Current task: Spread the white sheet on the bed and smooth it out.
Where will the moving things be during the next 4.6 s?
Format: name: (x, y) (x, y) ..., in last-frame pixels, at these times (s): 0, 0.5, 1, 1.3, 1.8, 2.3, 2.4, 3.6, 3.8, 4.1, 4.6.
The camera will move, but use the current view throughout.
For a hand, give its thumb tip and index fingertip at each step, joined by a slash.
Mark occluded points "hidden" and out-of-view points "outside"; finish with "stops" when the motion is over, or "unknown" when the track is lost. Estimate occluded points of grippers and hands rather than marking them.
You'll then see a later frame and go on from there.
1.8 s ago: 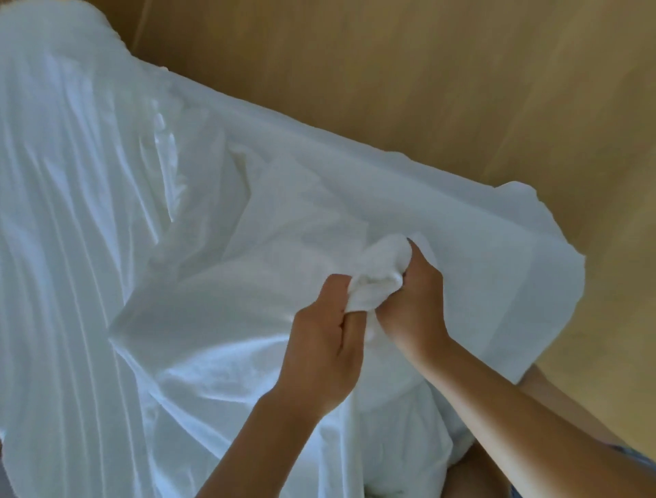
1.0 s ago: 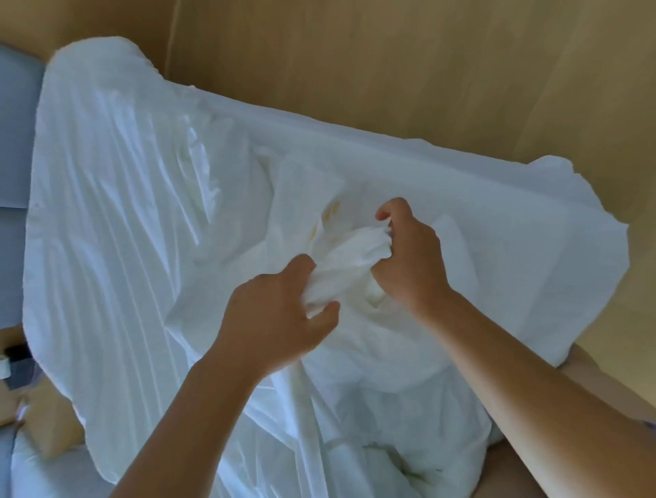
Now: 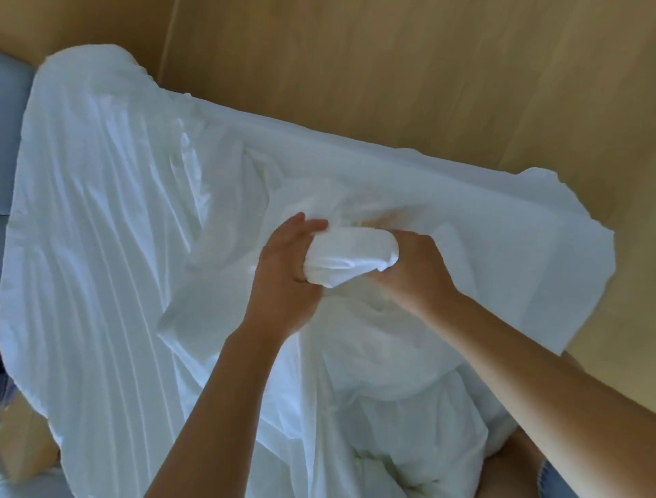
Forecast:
white sheet (duvet cover): (220, 282) (222, 272) (227, 275) (243, 269) (252, 253) (265, 253) (265, 254) (259, 314) (242, 315) (244, 321) (271, 314)
left hand: (323, 272)/(340, 236) (312, 248)/(314, 214) (337, 259)/(314, 257) (337, 244)/(331, 207) (346, 249)/(347, 224) (370, 227)/(367, 217) (370, 220)/(367, 210) (382, 338)/(409, 328) (353, 284)/(360, 300) (373, 278)/(366, 304) (440, 229)/(421, 254)
right hand: (366, 260)/(363, 264) (359, 278)/(358, 265) (393, 243)/(389, 225) (400, 250)/(405, 240) (420, 233)/(427, 226) (416, 237)/(444, 206) (437, 250)/(474, 242) (393, 275)/(365, 275) (396, 287)/(359, 284) (397, 304)/(363, 295) (469, 323)/(484, 319)

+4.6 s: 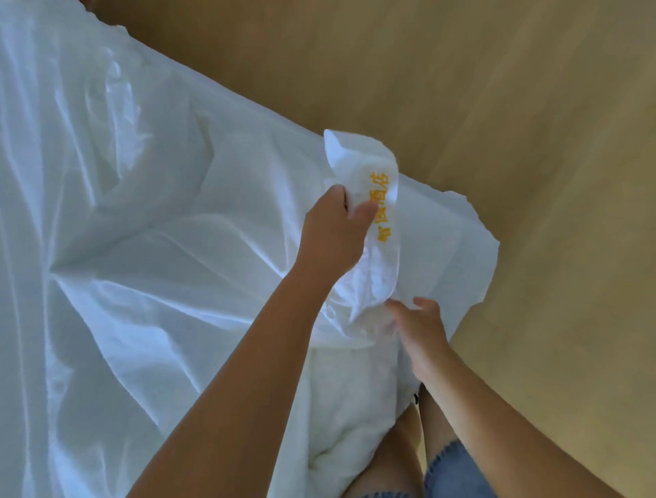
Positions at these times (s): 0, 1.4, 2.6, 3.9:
white sheet (duvet cover): (190, 262) (214, 236) (255, 211) (313, 301)
left hand: (373, 195)/(354, 215) (331, 214)/(310, 216) (373, 196)/(380, 189) (511, 103)/(514, 140)
right hand: (386, 296)/(399, 296) (391, 221)/(393, 232) (408, 260)/(416, 274) (585, 144)/(571, 123)

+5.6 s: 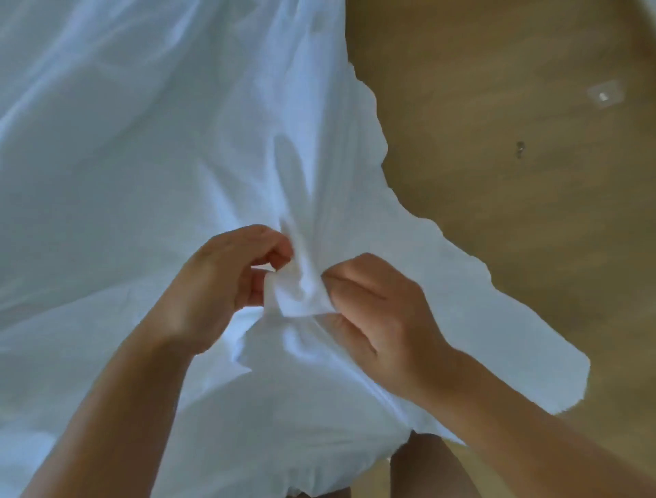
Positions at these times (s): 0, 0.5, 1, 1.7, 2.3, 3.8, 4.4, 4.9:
white sheet (duvet cover): (215, 205) (217, 231) (233, 206) (223, 222) (300, 205) (186, 333) outside outside
left hand: (286, 233)/(302, 254) (174, 218)/(188, 244) (319, 190)/(304, 211) (181, 205)/(189, 233) (433, 182)/(407, 170) (228, 450)/(214, 399) outside outside
right hand: (322, 278)/(316, 286) (351, 212)/(355, 200) (381, 201)/(381, 203) (328, 286)/(344, 240) (448, 250)/(442, 229) (346, 390)/(361, 353) outside outside

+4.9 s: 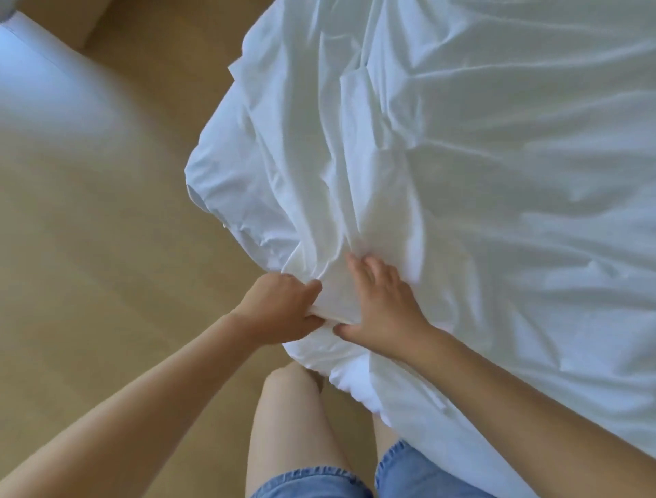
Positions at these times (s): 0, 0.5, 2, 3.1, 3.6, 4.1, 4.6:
white sheet (duvet cover): (451, 205) (424, 145) (416, 44) (432, 53) (436, 64) (455, 47) (473, 47)
left hand: (325, 307)/(307, 294) (346, 183)/(338, 189) (334, 163)/(303, 145) (346, 146)/(327, 151) (340, 176)/(336, 184) (373, 170)/(358, 172) (344, 156)/(340, 153)
right hand: (334, 321)/(347, 254) (349, 226)/(375, 198) (350, 188)/(376, 172) (375, 135)/(347, 141) (357, 143)/(338, 129) (389, 126)/(385, 122) (381, 139)/(380, 123)

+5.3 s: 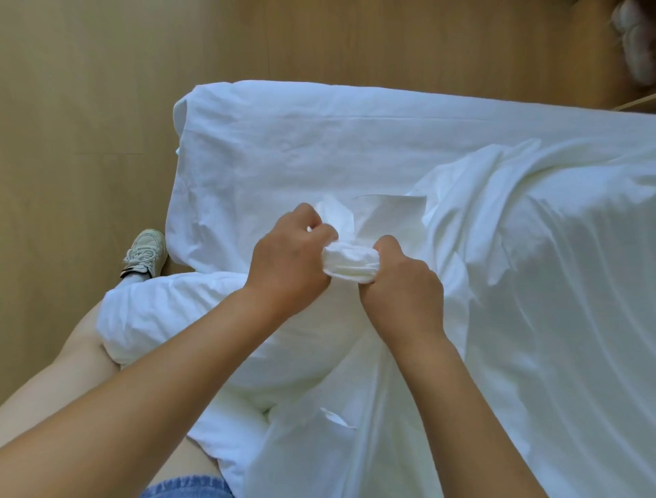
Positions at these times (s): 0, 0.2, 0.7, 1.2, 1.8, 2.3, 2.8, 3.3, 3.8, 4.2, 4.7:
white sheet (duvet cover): (482, 313) (476, 308) (477, 315) (429, 368) (331, 356) (424, 393) (572, 461) (494, 415) (472, 393) (444, 386) (428, 355)
left hand: (321, 251)/(329, 238) (334, 285)/(340, 281) (296, 251)/(312, 240) (272, 256)/(286, 253) (271, 235)/(274, 230) (322, 272)/(304, 249) (496, 366)/(461, 360) (420, 284)/(417, 293) (399, 294)/(392, 289) (384, 284)/(383, 290) (338, 251)/(358, 258)
right hand: (377, 271)/(378, 263) (375, 256)/(377, 243) (377, 273)/(379, 269) (347, 295)/(367, 261) (164, 298)/(168, 290) (365, 306)/(342, 326) (475, 358)/(459, 352) (369, 321)/(444, 324) (384, 327)/(388, 310) (339, 278)/(353, 268) (349, 283)/(338, 271)

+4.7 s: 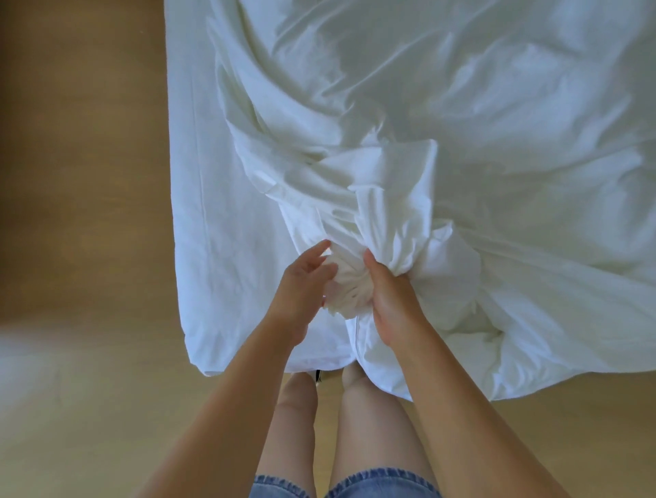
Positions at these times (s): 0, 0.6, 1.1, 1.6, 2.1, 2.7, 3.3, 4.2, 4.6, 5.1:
white sheet (duvet cover): (430, 180) (430, 191) (449, 187) (375, 214) (328, 228) (316, 210) (318, 207) (325, 223) (328, 217) (347, 220)
left hand: (335, 262)/(340, 242) (345, 256)/(335, 268) (293, 211)/(281, 240) (231, 348)/(232, 366) (234, 310)/(231, 328) (248, 289)/(230, 300) (228, 254)/(254, 262) (247, 306)/(254, 301) (272, 326)/(282, 339) (254, 304)/(223, 274)
right hand: (363, 250)/(352, 257) (357, 267)/(354, 261) (369, 266)/(377, 266) (301, 374)/(309, 392) (260, 300)/(266, 297) (284, 275)/(289, 291) (298, 279)/(303, 298) (282, 277)/(291, 282) (316, 276)/(326, 283) (314, 277)/(322, 285)

